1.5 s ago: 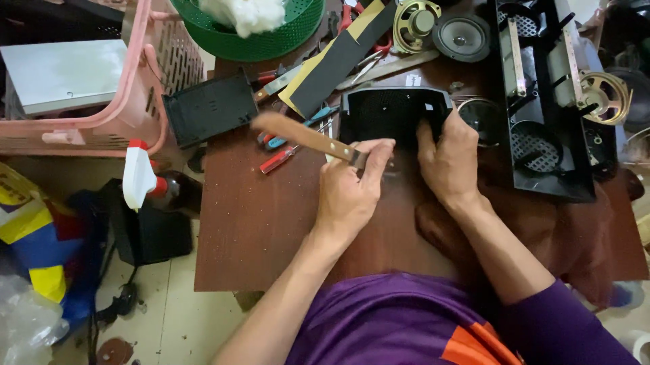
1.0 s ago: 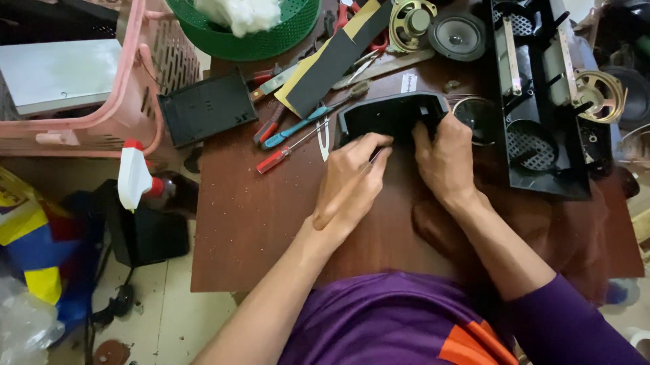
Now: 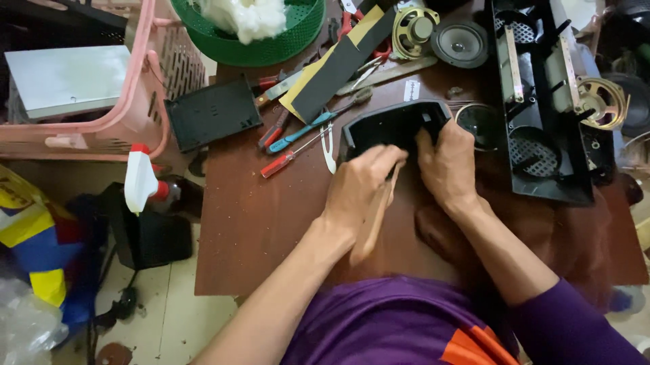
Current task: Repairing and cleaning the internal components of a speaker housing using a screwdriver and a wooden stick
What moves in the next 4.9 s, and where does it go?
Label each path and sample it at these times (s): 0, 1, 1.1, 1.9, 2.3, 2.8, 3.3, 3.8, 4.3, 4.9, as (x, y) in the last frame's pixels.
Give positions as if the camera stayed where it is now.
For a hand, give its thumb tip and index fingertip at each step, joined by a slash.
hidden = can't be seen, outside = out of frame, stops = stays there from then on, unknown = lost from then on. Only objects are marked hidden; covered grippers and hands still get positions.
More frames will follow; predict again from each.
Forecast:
wooden-handled knife: (383, 203) (384, 195) (377, 194) (380, 194) (379, 194) (376, 193) (358, 180) (392, 186) (399, 194) (400, 190)
small black speaker housing with round grille: (394, 130) (394, 128) (395, 129) (394, 129) (389, 127) (387, 123) (390, 112) (392, 112) (393, 112) (386, 114)
left hand: (399, 163)/(406, 161) (396, 160)/(404, 156) (397, 163)/(407, 162) (403, 167)/(409, 165) (387, 152)/(392, 144) (395, 155)/(400, 151) (368, 141)/(375, 137) (385, 164)/(395, 148) (383, 160)/(403, 157) (383, 165)/(398, 156)

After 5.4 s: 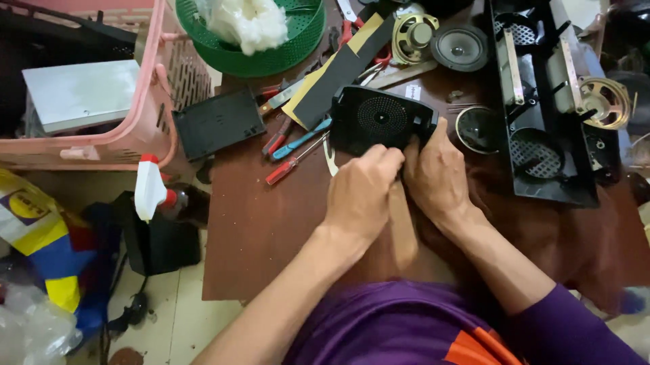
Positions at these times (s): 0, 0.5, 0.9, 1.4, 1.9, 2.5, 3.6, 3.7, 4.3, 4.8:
wooden-handled knife: (397, 201) (397, 200) (385, 193) (375, 195) (384, 196) (382, 204) (349, 203) (367, 207) (367, 205) (367, 196)
left hand: (385, 181)/(398, 165) (375, 177)/(377, 151) (370, 175)/(370, 151) (356, 174)/(360, 148) (359, 167)/(369, 155) (357, 157)/(366, 159) (350, 178)/(354, 162) (357, 174)/(370, 160) (357, 177)/(375, 155) (356, 182)/(362, 151)

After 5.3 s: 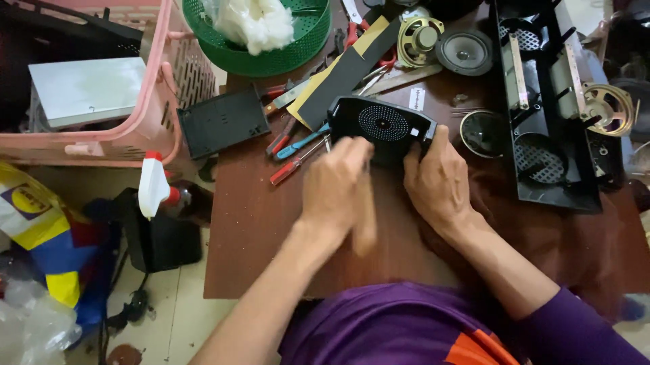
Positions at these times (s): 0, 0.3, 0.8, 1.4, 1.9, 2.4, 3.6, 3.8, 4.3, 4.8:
wooden-handled knife: (364, 195) (371, 198) (386, 229) (375, 232) (379, 236) (331, 219) (316, 195) (322, 199) (315, 190) (326, 198)
left hand: (361, 171)/(370, 154) (375, 168)/(385, 157) (378, 196)/(389, 168) (375, 183)/(385, 176) (382, 182)/(391, 176) (360, 169)/(363, 163) (333, 155)/(339, 151) (348, 158)/(354, 156) (337, 153)/(341, 148) (345, 158)/(353, 155)
right hand: (415, 148)/(425, 141) (414, 149)/(424, 139) (413, 145)/(426, 137) (415, 144)/(428, 137) (415, 144)/(427, 137) (420, 147)/(432, 135) (430, 151)/(428, 137) (422, 148)/(435, 123) (427, 154)/(431, 126) (431, 150)/(428, 137)

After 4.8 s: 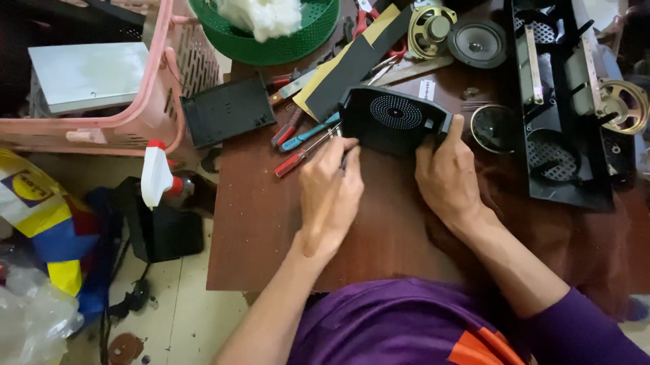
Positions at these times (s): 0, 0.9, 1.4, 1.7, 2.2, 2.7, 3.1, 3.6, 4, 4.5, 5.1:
wooden-handled knife: (332, 191) (315, 178) (321, 172) (323, 175) (310, 171) (333, 175) (348, 189) (338, 186) (338, 185) (348, 194) (341, 195)
small black speaker housing with round grille: (394, 120) (406, 112) (388, 105) (378, 117) (418, 93) (409, 105) stops
left hand: (353, 150)/(361, 146) (362, 153)/(365, 150) (375, 160)/(378, 156) (374, 160)/(376, 155) (361, 142)/(362, 135) (362, 139)/(369, 137) (367, 146)/(371, 142) (360, 151)/(368, 146) (361, 148)/(369, 142) (364, 154)/(372, 148) (365, 156)/(373, 149)
right hand: (440, 142)/(438, 129) (449, 127)/(454, 103) (429, 110)/(430, 82) (384, 138)/(391, 123) (402, 126)/(439, 99) (398, 139)/(435, 118) (408, 140)/(437, 123) stops

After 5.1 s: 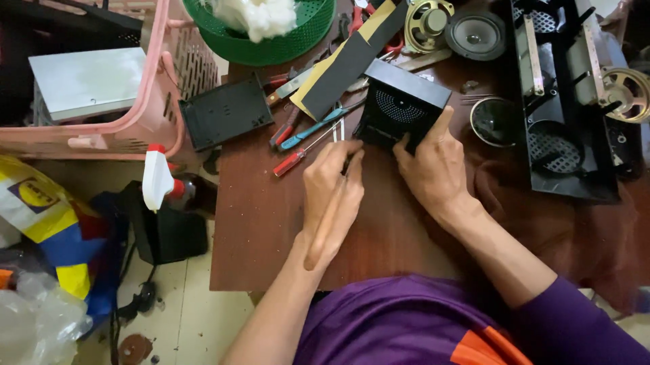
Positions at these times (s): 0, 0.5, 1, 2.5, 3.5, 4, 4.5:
wooden-handled knife: (335, 195) (346, 201) (324, 196) (318, 185) (344, 200) (328, 195) (333, 193)
left hand: (358, 155)/(366, 148) (370, 161)/(377, 160) (356, 144)/(361, 140) (351, 132)/(355, 129) (376, 149)/(382, 147) (357, 137)/(362, 135) (364, 140)/(369, 138)
right hand: (406, 139)/(431, 122) (407, 140)/(432, 122) (403, 130)/(431, 112) (387, 153)/(416, 136) stops

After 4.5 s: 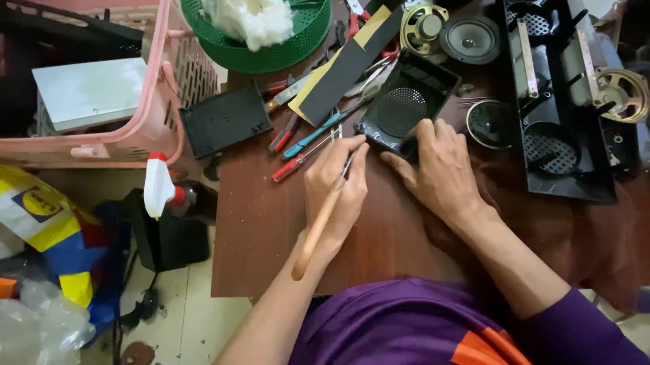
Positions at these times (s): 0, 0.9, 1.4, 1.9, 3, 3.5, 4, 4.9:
wooden-handled knife: (333, 198) (340, 206) (361, 220) (363, 222) (309, 204) (326, 200) stops
small black speaker housing with round grille: (407, 105) (393, 108) (391, 104) (393, 103) (388, 120) (406, 121) (405, 129) (400, 131)
left hand: (364, 145)/(369, 143) (369, 146)/(370, 144) (386, 164)/(390, 161) (389, 166)/(392, 162) (336, 142)/(334, 136) (362, 141)/(358, 138) (361, 142)/(361, 139) (360, 143)/(364, 142)
right hand: (386, 160)/(414, 139) (383, 166)/(400, 138) (392, 164)/(399, 135) (393, 164)/(398, 131) (390, 168)/(407, 154) (409, 156)/(431, 123) (396, 158)/(424, 158) (390, 163)/(423, 153)

